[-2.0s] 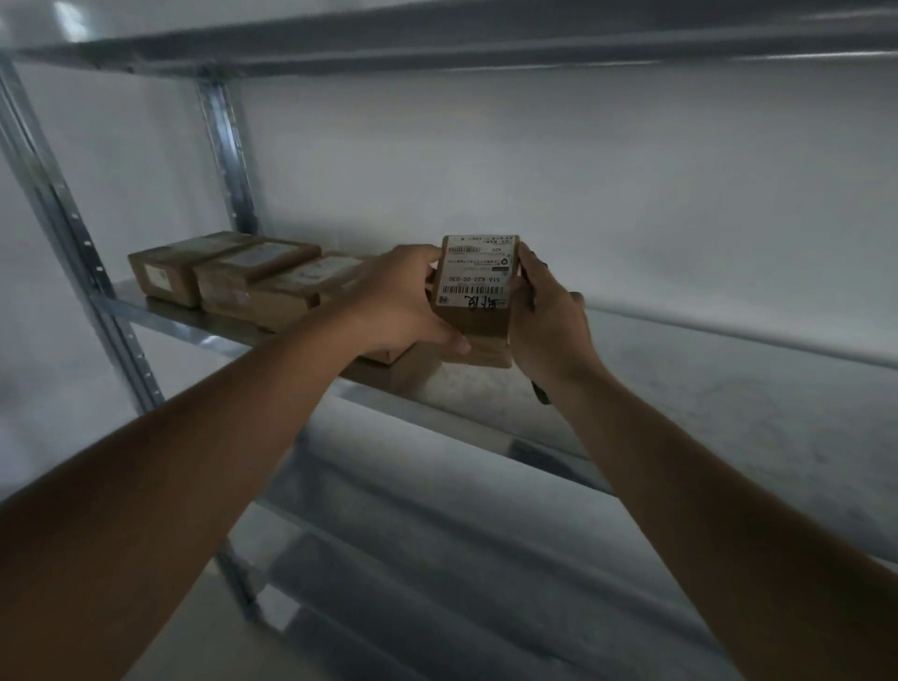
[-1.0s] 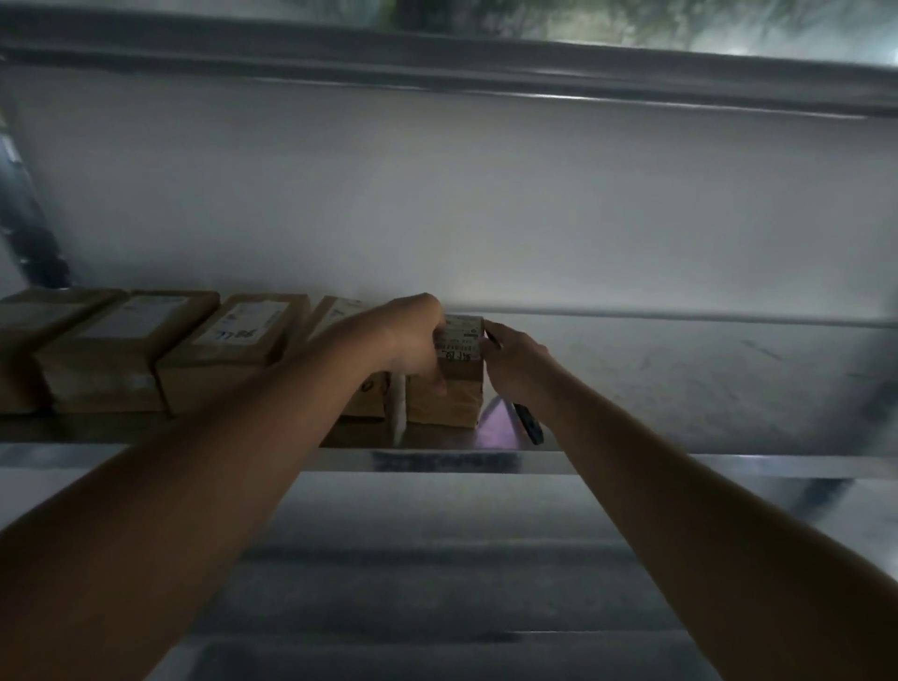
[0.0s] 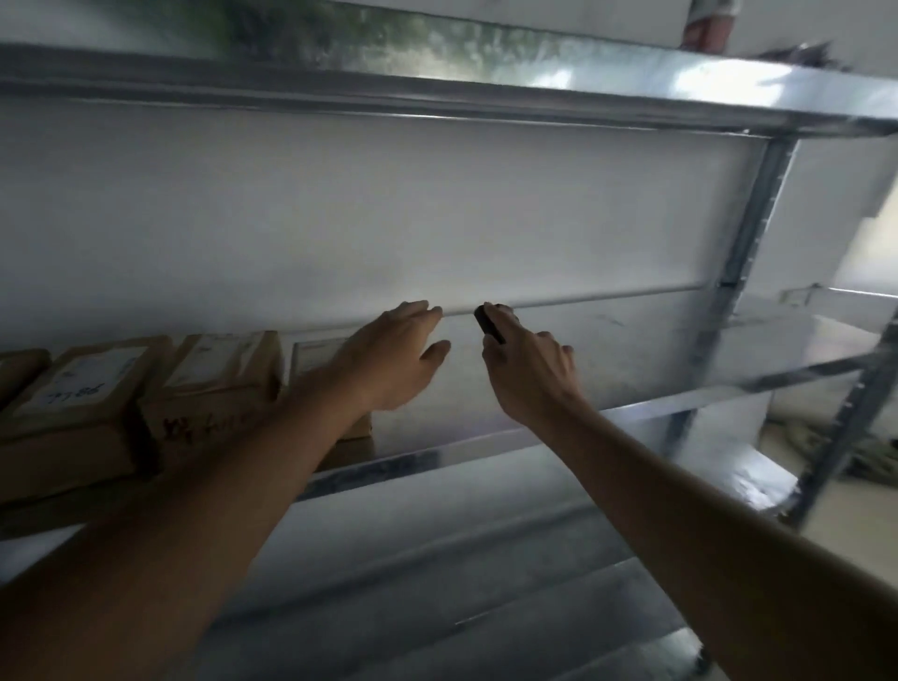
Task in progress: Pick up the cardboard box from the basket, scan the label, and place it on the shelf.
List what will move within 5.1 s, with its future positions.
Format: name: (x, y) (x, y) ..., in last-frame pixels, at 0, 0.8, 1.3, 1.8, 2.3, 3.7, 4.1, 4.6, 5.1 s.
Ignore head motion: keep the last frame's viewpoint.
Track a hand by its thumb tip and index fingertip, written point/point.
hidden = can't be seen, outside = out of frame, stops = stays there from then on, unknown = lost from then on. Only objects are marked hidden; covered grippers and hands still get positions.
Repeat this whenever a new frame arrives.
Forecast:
black handheld barcode scanner: (490, 326) outside outside outside outside outside outside outside outside
left hand: (445, 340)/(433, 302) outside outside outside outside outside outside outside outside
right hand: (491, 333)/(487, 300) outside outside outside outside outside outside outside outside

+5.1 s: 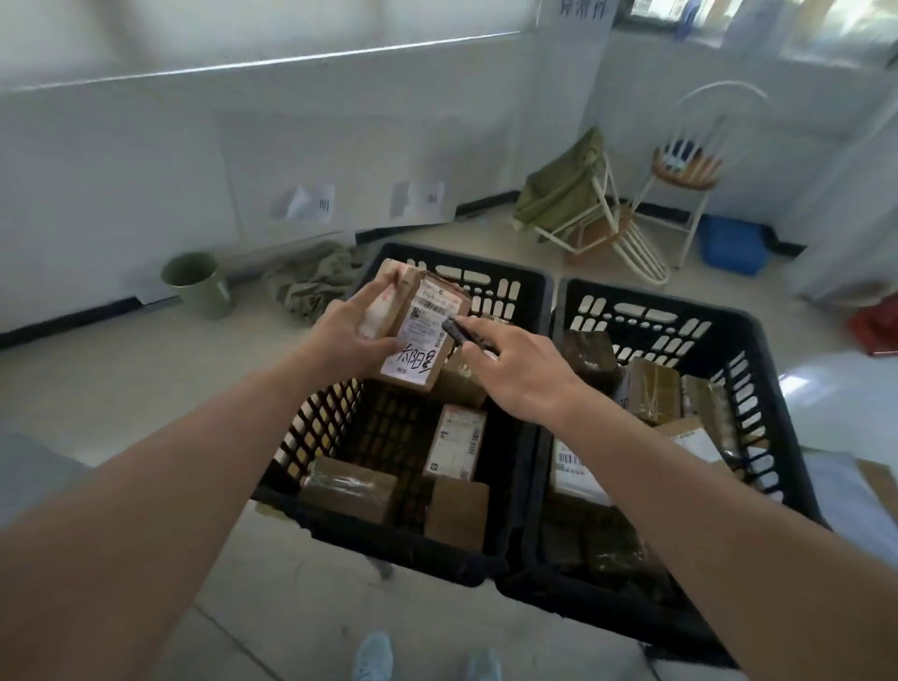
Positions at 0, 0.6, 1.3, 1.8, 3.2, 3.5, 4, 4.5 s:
cardboard box with handwritten label and red-printed tape: (415, 327) (404, 256) (400, 200) (304, 138) hidden hidden hidden hidden
black handheld barcode scanner: (467, 336) (463, 307) (463, 213) (395, 76) hidden hidden hidden hidden
left hand: (407, 346)/(399, 266) (385, 283)/(383, 189) (370, 216)/(360, 131) (265, 190)/(185, 60) unknown
right hand: (463, 335)/(457, 309) (449, 310)/(435, 282) (455, 209)/(462, 160) (396, 120)/(377, 37) unknown

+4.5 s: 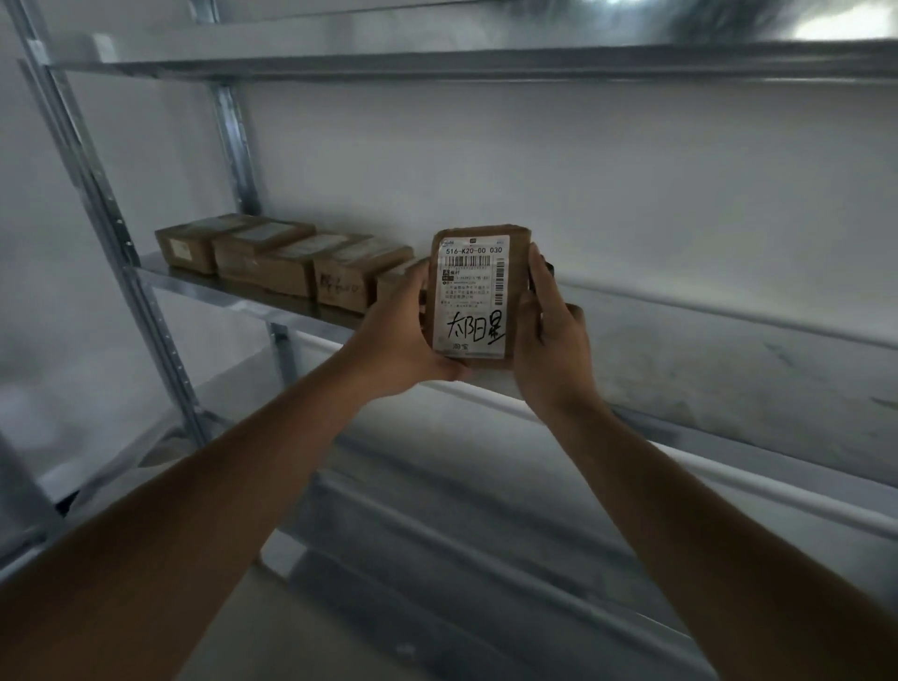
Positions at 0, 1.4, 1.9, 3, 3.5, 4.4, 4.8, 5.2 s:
black handheld barcode scanner: (547, 272) (543, 335) (571, 272) hidden hidden hidden hidden hidden
left hand: (473, 372)/(454, 265) (460, 304)/(468, 282) (510, 261)/(521, 248) unknown
right hand: (528, 291)/(535, 246) (520, 275)/(524, 268) (561, 265)/(589, 245) unknown

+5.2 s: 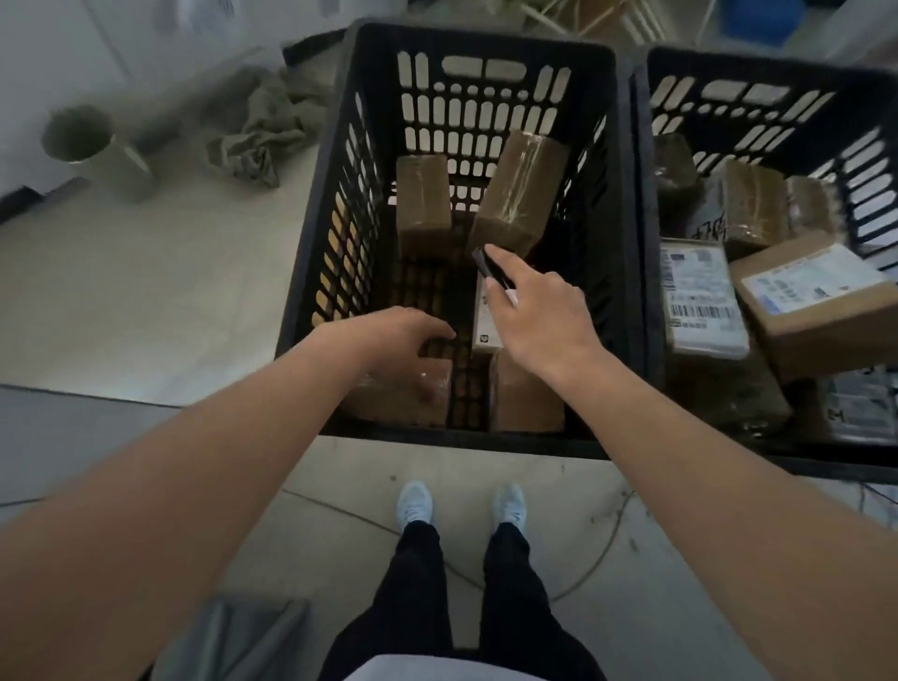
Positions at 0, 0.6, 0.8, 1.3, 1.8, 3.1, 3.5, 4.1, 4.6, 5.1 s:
cardboard box with taped-over label: (404, 392) (409, 379) (407, 387) (431, 395) (443, 393) (482, 290) (474, 287) (484, 105) outside outside
black handheld barcode scanner: (492, 270) (506, 264) (506, 265) (504, 264) (511, 253) (546, 202) (545, 196) (571, 182) (584, 188) (552, 173)
left hand: (434, 398)/(452, 328) (410, 396)/(463, 330) (409, 399)/(466, 365) (475, 364)/(425, 354) (431, 369)/(403, 382) (435, 339)/(459, 247) (454, 273)/(427, 244) (435, 121)/(414, 67) (406, 13)/outside outside
right hand: (493, 273)/(496, 239) (511, 268)/(509, 237) (511, 269)/(508, 237) (503, 266)/(502, 230) (511, 256)/(512, 219) (544, 205)/(547, 163) (543, 196)/(544, 154) (564, 182)/(541, 123) (582, 194)/(541, 143) (551, 181)/(513, 118)

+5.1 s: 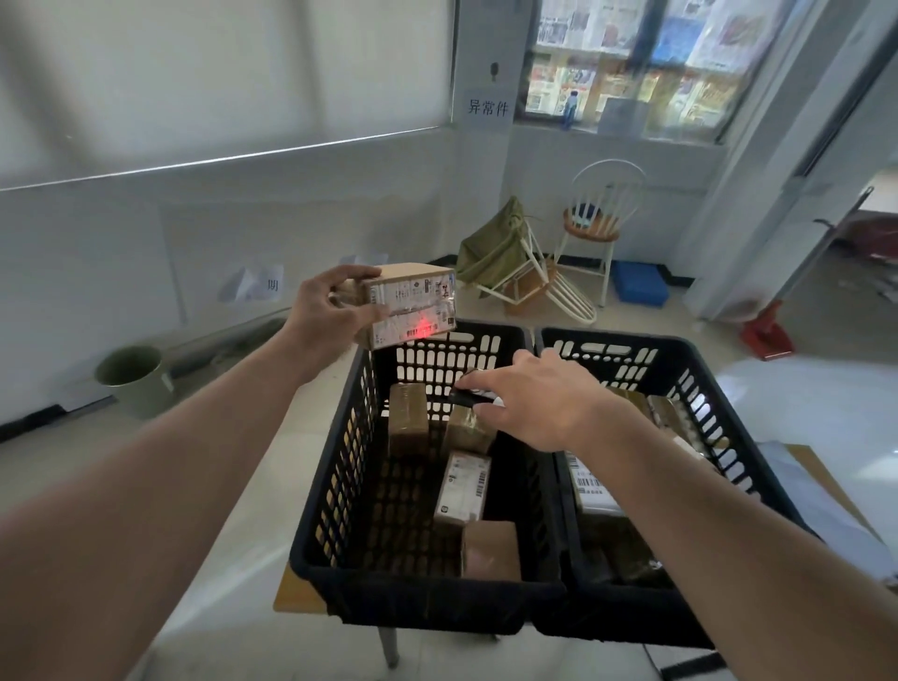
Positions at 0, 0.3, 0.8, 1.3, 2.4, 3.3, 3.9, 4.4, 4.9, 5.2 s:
cardboard box with taped-over label: (404, 305) (384, 294) (374, 255) (345, 275) hidden hidden hidden hidden hidden hidden
black handheld barcode scanner: (474, 399) (461, 388) (448, 304) (406, 246) hidden hidden hidden hidden hidden hidden
left hand: (387, 312)/(388, 275) (369, 303)/(364, 265) (361, 293)/(341, 237) (363, 349)/(265, 240) unknown
right hand: (472, 402)/(455, 375) (464, 391)/(448, 366) (442, 302)/(440, 270) (405, 249)/(388, 192) unknown

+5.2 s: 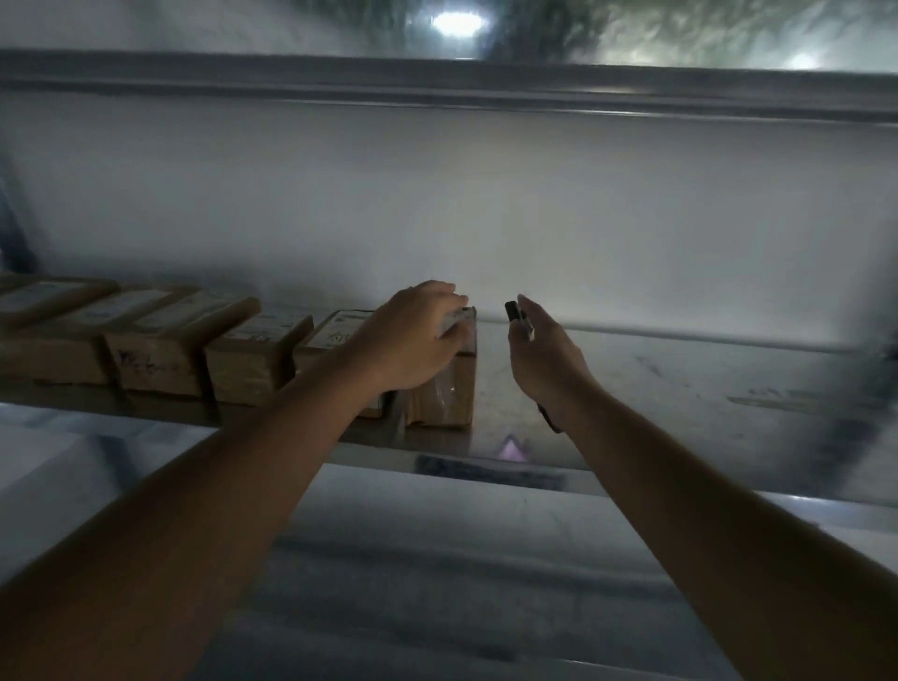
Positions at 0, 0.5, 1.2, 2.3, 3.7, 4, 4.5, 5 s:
black handheld barcode scanner: (522, 324) (674, 418) hidden hidden outside outside hidden hidden
left hand: (463, 325)/(460, 294) (591, 424)/(594, 370) unknown
right hand: (521, 317)/(524, 290) (667, 430)/(681, 388) unknown

